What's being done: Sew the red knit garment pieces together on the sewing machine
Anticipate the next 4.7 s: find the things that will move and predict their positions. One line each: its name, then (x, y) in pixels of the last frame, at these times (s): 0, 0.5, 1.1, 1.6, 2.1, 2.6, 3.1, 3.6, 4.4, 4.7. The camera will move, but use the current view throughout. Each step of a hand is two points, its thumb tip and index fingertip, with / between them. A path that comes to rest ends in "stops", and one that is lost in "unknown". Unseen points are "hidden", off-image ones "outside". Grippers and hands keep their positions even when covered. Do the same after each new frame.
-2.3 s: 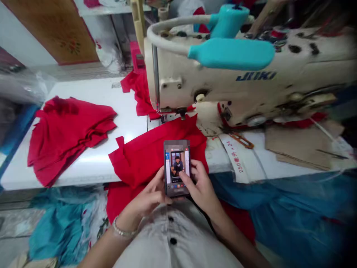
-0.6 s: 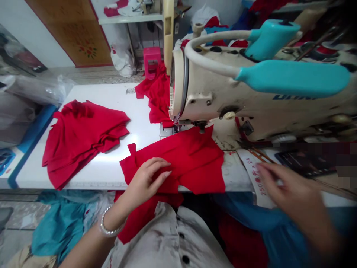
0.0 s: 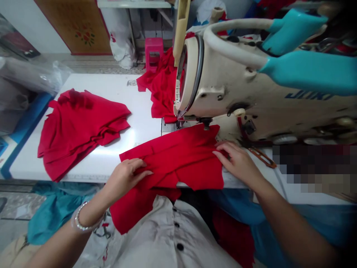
red knit garment panel: (177, 157) (177, 157) (180, 159) (177, 157) (172, 169) (176, 164) (177, 166) (174, 159) (175, 161) (176, 161)
left hand: (151, 171)/(147, 170) (149, 140)/(143, 142) (114, 143)/(114, 143) (165, 201)/(163, 189) (173, 216)/(179, 213) (171, 197)/(186, 193) (179, 217)/(189, 219) (141, 216)/(143, 215) (147, 190)/(152, 194) (146, 197)/(150, 202)
right hand: (215, 152)/(217, 153) (214, 135)/(217, 136) (217, 154)/(217, 142) (206, 199)/(206, 189) (224, 219)/(214, 216) (223, 217)/(215, 202) (214, 218)/(212, 222) (238, 224)/(236, 221) (220, 169)/(221, 169) (224, 181)/(217, 174)

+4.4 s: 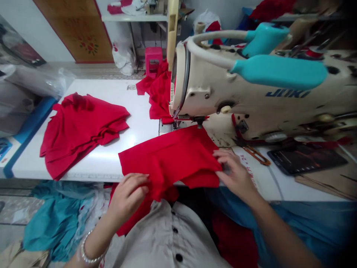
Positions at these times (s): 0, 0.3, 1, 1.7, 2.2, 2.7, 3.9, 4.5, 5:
red knit garment panel: (172, 159) (173, 159) (173, 159) (179, 158) (180, 161) (167, 171) (175, 157) stops
red knit piece with straps: hidden hidden hidden hidden hidden hidden hidden (143, 204) (150, 199)
left hand: (144, 185)/(148, 190) (144, 194)/(147, 199) (152, 187)/(150, 189) (127, 157)/(132, 154) (156, 174)/(150, 174) (121, 129)/(117, 126) (157, 158)/(159, 135) (138, 194)/(141, 185) (154, 208)/(153, 193)
right hand: (215, 166)/(215, 166) (219, 178)/(212, 171) (182, 196)/(178, 174) (188, 132)/(189, 129) (196, 140)/(198, 137) (216, 147)/(216, 150) (194, 159)/(197, 164) (174, 188)/(172, 189) (173, 193)/(173, 184)

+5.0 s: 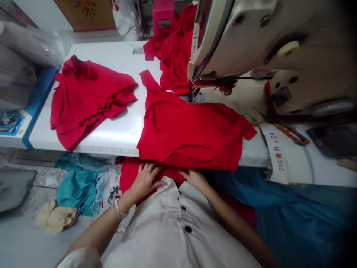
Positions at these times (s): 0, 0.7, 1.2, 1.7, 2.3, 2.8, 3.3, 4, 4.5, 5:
red knit garment panel: (191, 132) (191, 132) (191, 132) (191, 132) (191, 132) (191, 132) (213, 118) (202, 134) (199, 127) (196, 120)
red knit piece with straps: (159, 175) (180, 181) (184, 203) (181, 183) (130, 139) (166, 129) (162, 117) (158, 121) (158, 118) (158, 116)
left hand: (163, 183)/(162, 170) (192, 196)/(185, 191) (176, 205)/(163, 211) (159, 172)/(161, 175) (139, 98)/(139, 100) (189, 101)/(187, 103) (183, 128)/(195, 127) (175, 116)/(187, 116) unknown
right hand: (182, 171)/(182, 164) (199, 181)/(199, 184) (213, 209)/(205, 208) (206, 178)/(206, 177) (185, 184)/(159, 169) (201, 133)/(192, 135) (202, 134)/(191, 136) (202, 123)/(194, 101) unknown

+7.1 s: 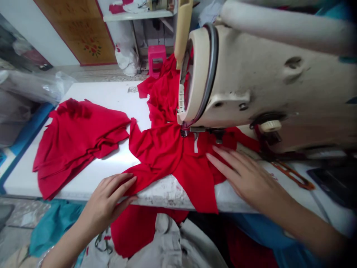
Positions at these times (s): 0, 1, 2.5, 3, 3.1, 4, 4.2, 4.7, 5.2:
red knit garment panel: (189, 159) (186, 182) (183, 174) (188, 175) (188, 174) (191, 168) (189, 163) (188, 178) (189, 169)
red knit piece with straps: (158, 155) (148, 163) (160, 168) (163, 168) (164, 167) (162, 151) (163, 147) (156, 159) (164, 150)
right hand: (231, 168)/(211, 156) (177, 259)/(188, 258) (193, 201)/(195, 187) (203, 208)/(195, 198) (203, 208)/(195, 198) (224, 156)/(207, 156) (231, 177)/(226, 183) (202, 258)/(216, 260) (184, 229)/(181, 204)

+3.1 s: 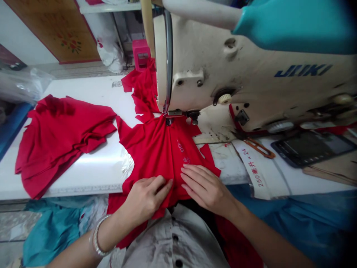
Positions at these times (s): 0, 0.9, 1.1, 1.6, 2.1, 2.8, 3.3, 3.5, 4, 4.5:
red knit garment panel: (173, 156) (176, 152) (173, 147) (173, 160) (173, 152) (174, 148) (174, 144) (173, 141) (164, 139) (167, 138)
red knit piece with straps: (151, 153) (149, 139) (150, 136) (143, 147) (150, 138) (150, 140) (149, 135) (147, 130) (144, 119) (148, 127)
left hand: (167, 191)/(172, 181) (163, 158)/(169, 155) (166, 150)/(168, 147) (163, 136)/(167, 131) (167, 156)/(166, 153) (171, 164)/(174, 159) (166, 156)/(172, 153) (164, 149)/(170, 147) (161, 130)/(167, 128) (166, 139)/(162, 139)
right hand: (187, 184)/(180, 176) (204, 138)/(190, 140) (208, 154)/(205, 160) (187, 223)/(197, 221) (171, 203)/(168, 183) (166, 204)/(166, 188) (171, 186)/(171, 167) (170, 173)/(171, 156) (161, 149)/(164, 134) (177, 135)/(176, 133)

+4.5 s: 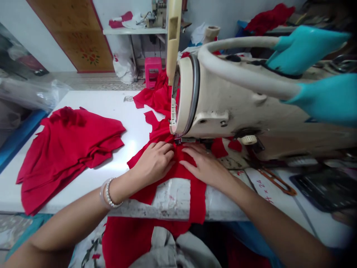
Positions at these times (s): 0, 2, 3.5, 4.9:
red knit garment panel: (176, 160) (160, 108) (152, 120) (152, 120)
red knit garment panel: hidden (75, 146) (145, 188) (147, 190)
left hand: (174, 161)/(169, 160) (148, 121)/(156, 109) (158, 149)/(157, 133) (163, 180)/(170, 182)
right hand: (186, 157)/(185, 154) (200, 142)/(198, 136) (153, 195)/(157, 168) (167, 198)/(154, 194)

